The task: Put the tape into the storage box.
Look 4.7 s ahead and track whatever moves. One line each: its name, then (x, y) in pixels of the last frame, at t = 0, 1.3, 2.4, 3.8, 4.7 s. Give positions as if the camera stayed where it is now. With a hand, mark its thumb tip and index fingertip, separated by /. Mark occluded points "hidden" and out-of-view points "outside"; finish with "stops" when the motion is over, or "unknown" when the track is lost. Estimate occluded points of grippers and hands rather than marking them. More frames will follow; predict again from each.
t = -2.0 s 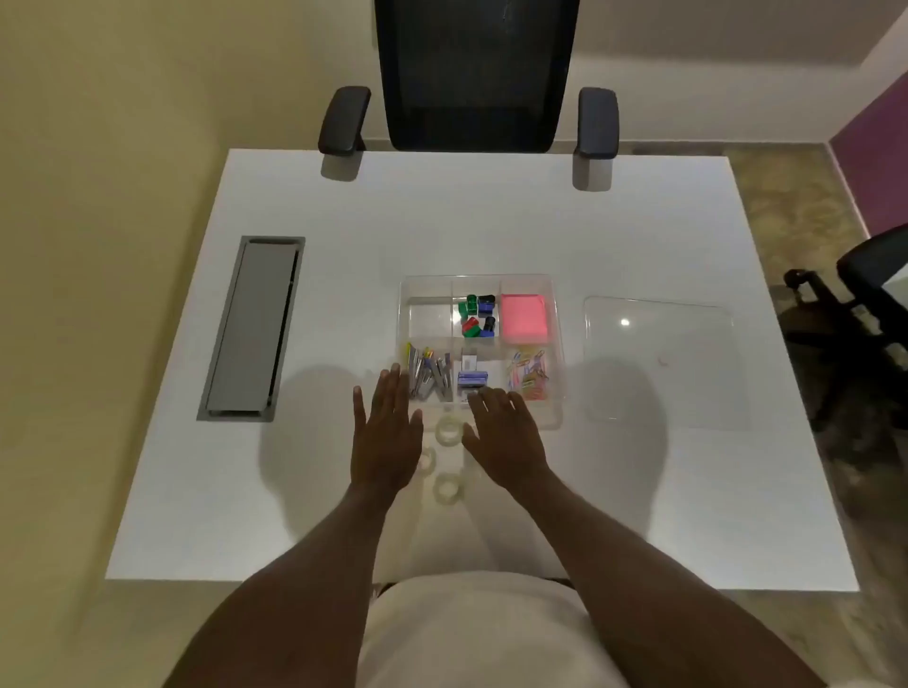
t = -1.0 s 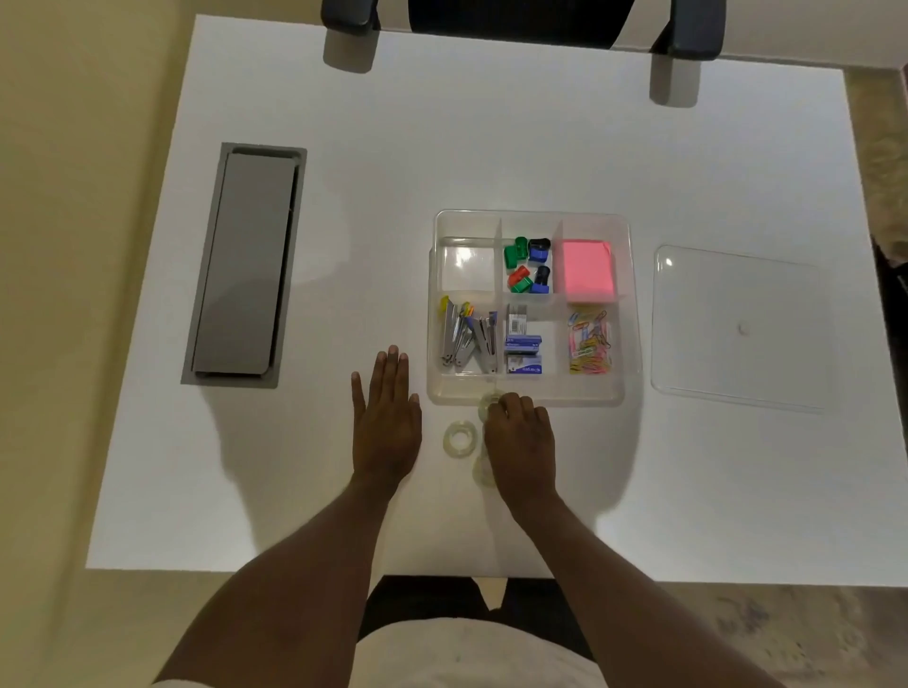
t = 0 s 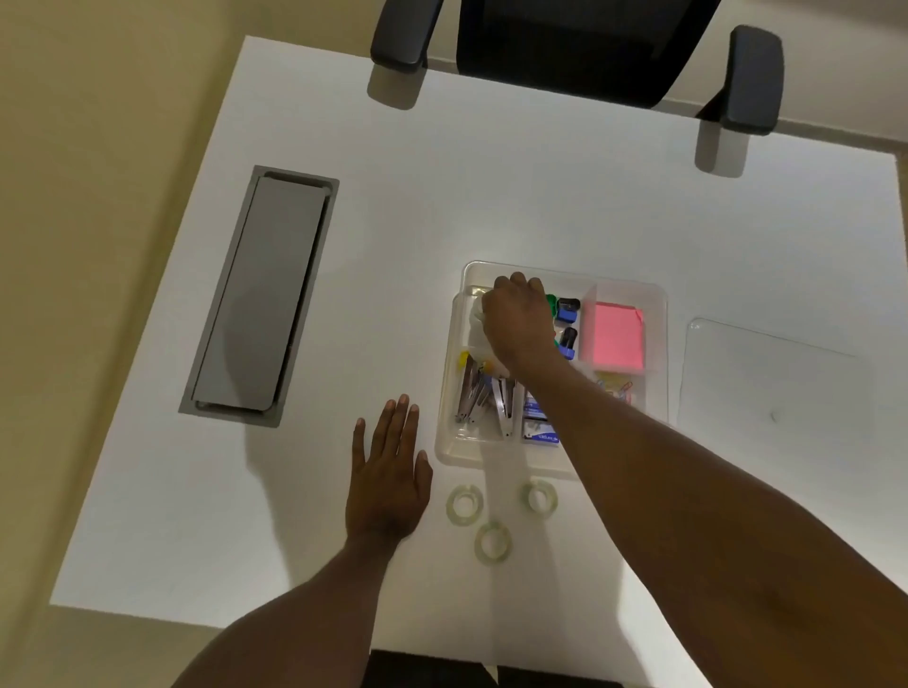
clear tape roll: (465, 504) (465, 503) (473, 403) (506, 305) (506, 305)
right hand: (508, 308)/(500, 310) (466, 506)/(477, 490) (466, 425)/(481, 400) (513, 338)/(514, 335) (541, 527)/(548, 512)

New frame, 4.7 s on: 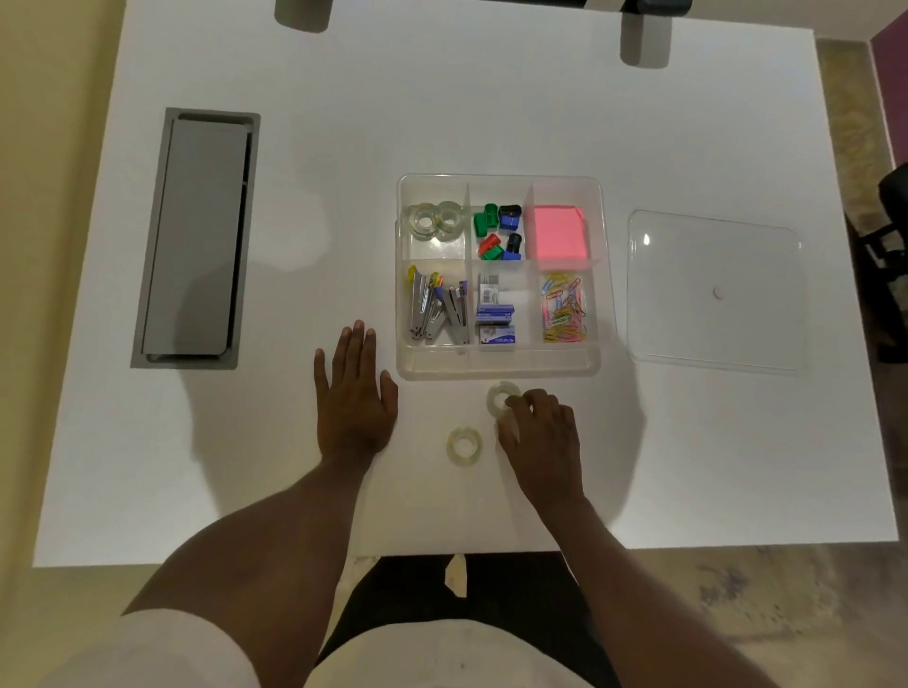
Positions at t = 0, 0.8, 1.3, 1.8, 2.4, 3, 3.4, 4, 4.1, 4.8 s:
clear tape roll: (504, 399) (447, 269) (417, 229) (418, 231) (422, 244) stops
clear tape roll: (464, 445) (464, 445) (464, 445) (464, 445) (464, 445) (466, 444) (458, 408) (452, 225) (446, 215) (439, 225)
right hand: (508, 424)/(514, 409) (445, 285)/(452, 271) (420, 239)/(426, 231) (422, 238)/(424, 234) (437, 356)/(440, 348) (455, 466)/(472, 425) (443, 425)/(465, 387) (445, 241)/(462, 209) (441, 233)/(458, 206) (435, 239)/(462, 216)

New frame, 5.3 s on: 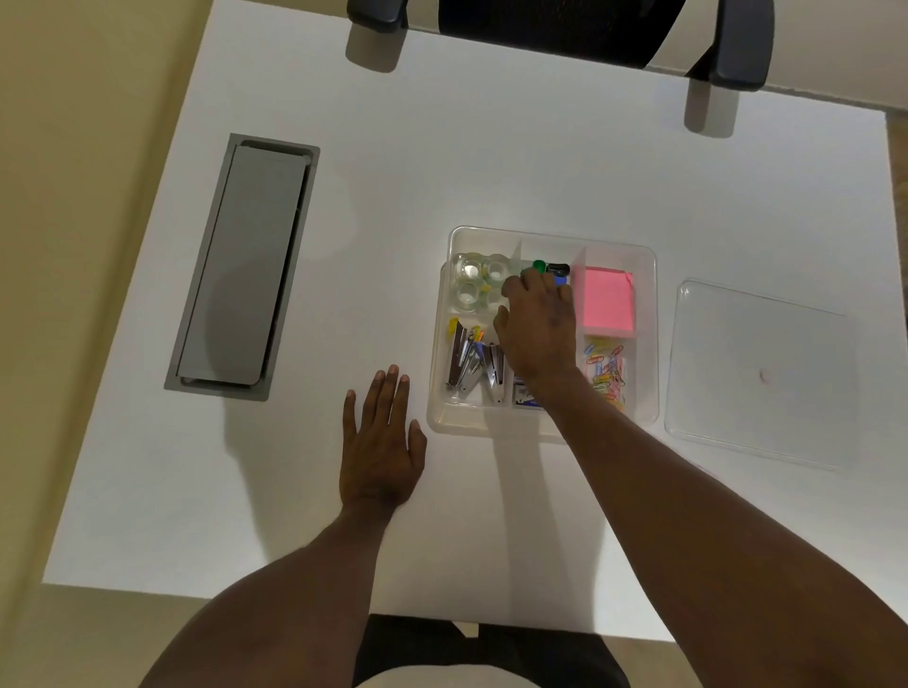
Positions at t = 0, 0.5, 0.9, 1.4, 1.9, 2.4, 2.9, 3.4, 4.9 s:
right hand: (511, 308)/(512, 296) (510, 274)/(492, 255) (499, 267)/(484, 256) (496, 257)/(463, 245) (497, 267)/(482, 260) (500, 262)/(492, 257) (489, 275)/(480, 266) (485, 282)/(483, 274) (488, 284)/(474, 268)

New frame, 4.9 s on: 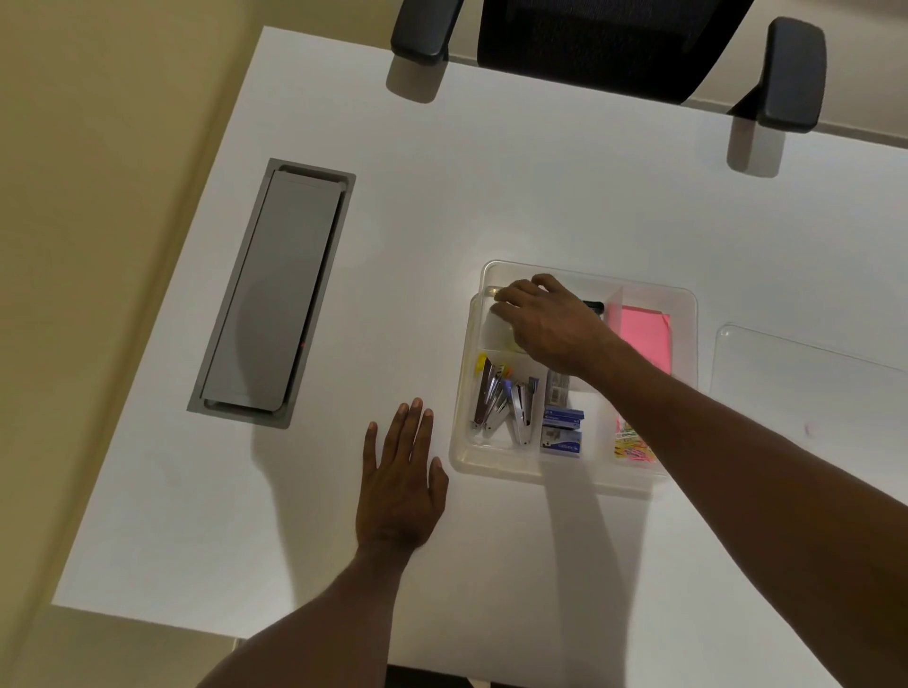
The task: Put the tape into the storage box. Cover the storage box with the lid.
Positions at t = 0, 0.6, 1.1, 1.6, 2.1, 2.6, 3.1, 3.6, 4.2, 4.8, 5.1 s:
clear plastic lid: (812, 428) (812, 428) (812, 428) (812, 428) (812, 428) (812, 428) (812, 428) (812, 428) (812, 428) (833, 442) (892, 403)
left hand: (436, 459)/(424, 413) (435, 459)/(423, 412) (436, 459)/(424, 413) (436, 462)/(425, 414) (435, 472)/(422, 416) (450, 501)/(435, 436) (549, 499)/(538, 436) (771, 476)/(764, 414) (759, 438)/(718, 392) (758, 405)/(734, 392) (796, 359)/(778, 348)
right hand: (519, 326)/(504, 308) (515, 329)/(507, 304) (516, 339)/(515, 320) (518, 381)/(525, 362) (594, 506)/(614, 476) (641, 522)/(663, 477) (734, 515)/(751, 474) (894, 478)/(904, 455) outside outside outside

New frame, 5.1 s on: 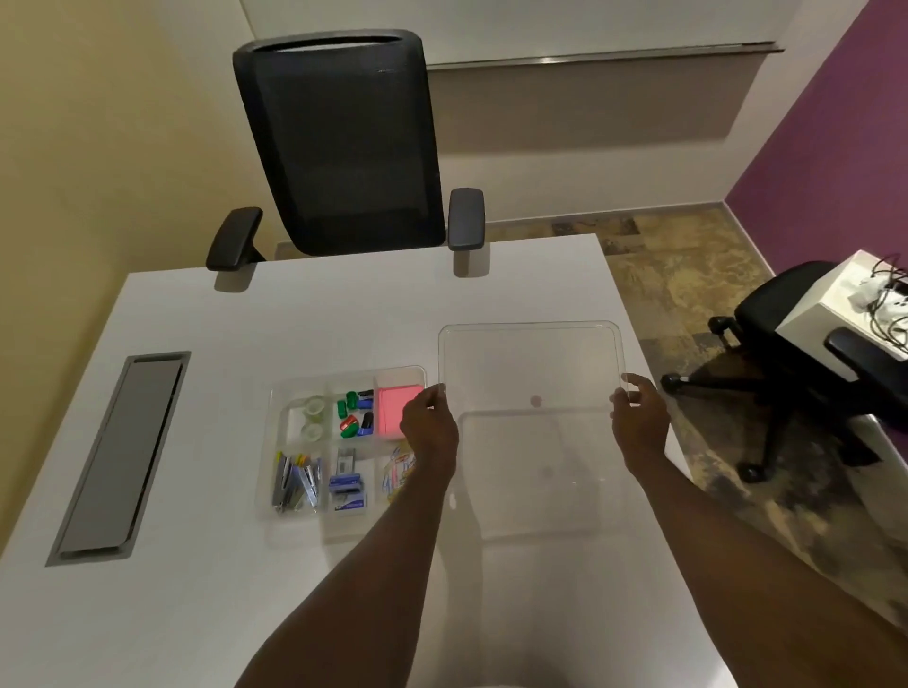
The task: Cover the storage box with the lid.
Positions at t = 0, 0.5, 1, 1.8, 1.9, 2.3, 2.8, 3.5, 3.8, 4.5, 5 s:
clear plastic lid: (535, 401) (383, 351) (293, 331) (321, 392) (327, 394) (345, 426) (350, 440) stops
left hand: (439, 391)/(440, 388) (255, 356)/(262, 339) (124, 325)/(155, 330) (211, 412)/(206, 396) (221, 415)/(215, 400) (255, 440)/(249, 433) (265, 451)/(259, 446) (267, 447)/(261, 444) (264, 450)/(259, 446) (379, 462)/(354, 408) (379, 462)/(353, 407)
right hand: (620, 393)/(621, 382) (484, 343)/(483, 326) (418, 312)/(413, 301) (411, 387)/(420, 362) (415, 392)/(421, 370) (428, 419)/(435, 406) (427, 433)/(435, 420) (427, 427)/(434, 416) (427, 429)/(432, 418) (413, 391)/(412, 355) (419, 380)/(414, 355)

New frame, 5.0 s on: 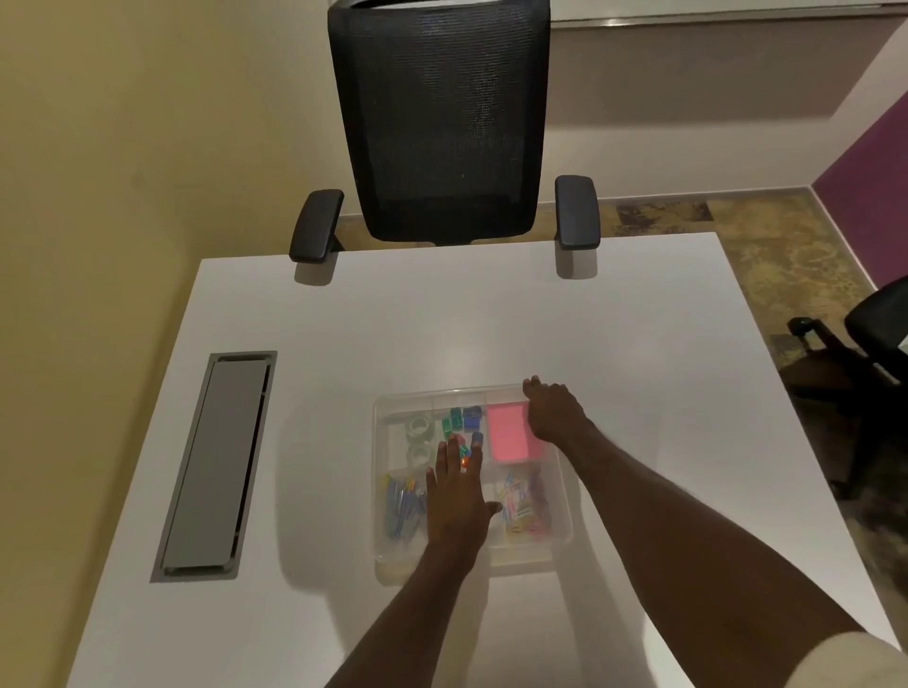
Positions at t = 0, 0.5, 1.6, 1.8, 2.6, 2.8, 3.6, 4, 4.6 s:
left hand: (503, 495)/(471, 431) (500, 500)/(473, 434) (457, 491)/(430, 458) (390, 536)/(368, 535) (393, 529)/(360, 512) (382, 468)/(362, 458) (390, 388)/(378, 405) (435, 464)/(419, 429) (466, 548)/(431, 497)
right hand: (543, 404)/(532, 372) (560, 540)/(561, 489) (492, 568)/(481, 518) (490, 567)/(479, 515) (456, 544)/(443, 501) (459, 550)/(446, 508) (464, 578)/(452, 528) (475, 564)/(476, 520) (525, 562)/(550, 516)

